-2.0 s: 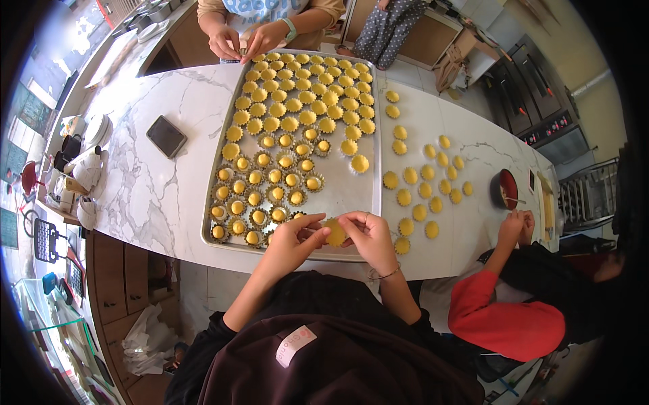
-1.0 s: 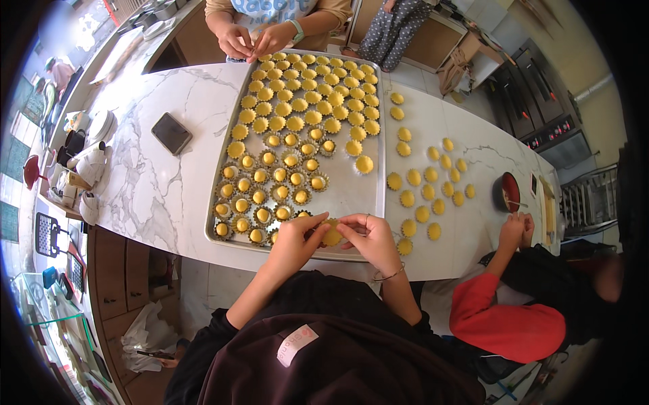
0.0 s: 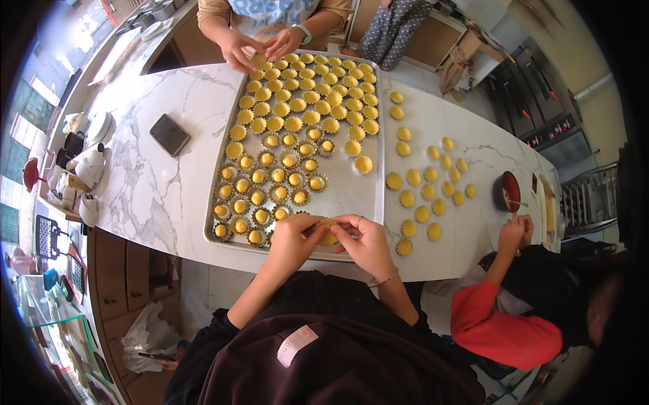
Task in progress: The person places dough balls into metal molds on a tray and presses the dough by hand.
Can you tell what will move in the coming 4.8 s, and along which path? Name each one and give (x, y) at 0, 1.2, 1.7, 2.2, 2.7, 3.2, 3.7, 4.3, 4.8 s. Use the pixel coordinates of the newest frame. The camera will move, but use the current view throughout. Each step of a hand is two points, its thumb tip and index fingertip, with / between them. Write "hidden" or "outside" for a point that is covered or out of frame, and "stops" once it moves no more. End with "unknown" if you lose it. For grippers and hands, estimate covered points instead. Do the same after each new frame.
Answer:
right hand: (334, 228)/(330, 222) (333, 232)/(330, 227) (331, 229)/(333, 223) (330, 229)/(329, 216) (328, 238)/(328, 214) (334, 223)/(331, 218) (332, 224)/(330, 218) (340, 214)/(334, 210) (336, 224)/(330, 219)

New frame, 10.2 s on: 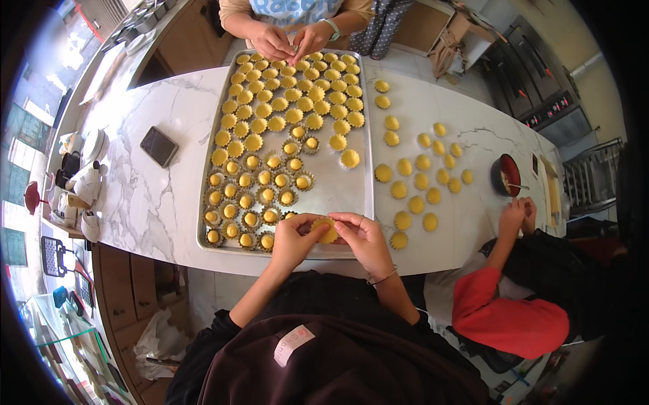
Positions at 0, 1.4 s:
fluted metal tart mold lined with yellow dough: (326, 230) (375, 229)
left hand: (324, 228)/(322, 221) (372, 223)/(369, 221)
right hand: (337, 223)/(330, 214) (387, 228)/(384, 215)

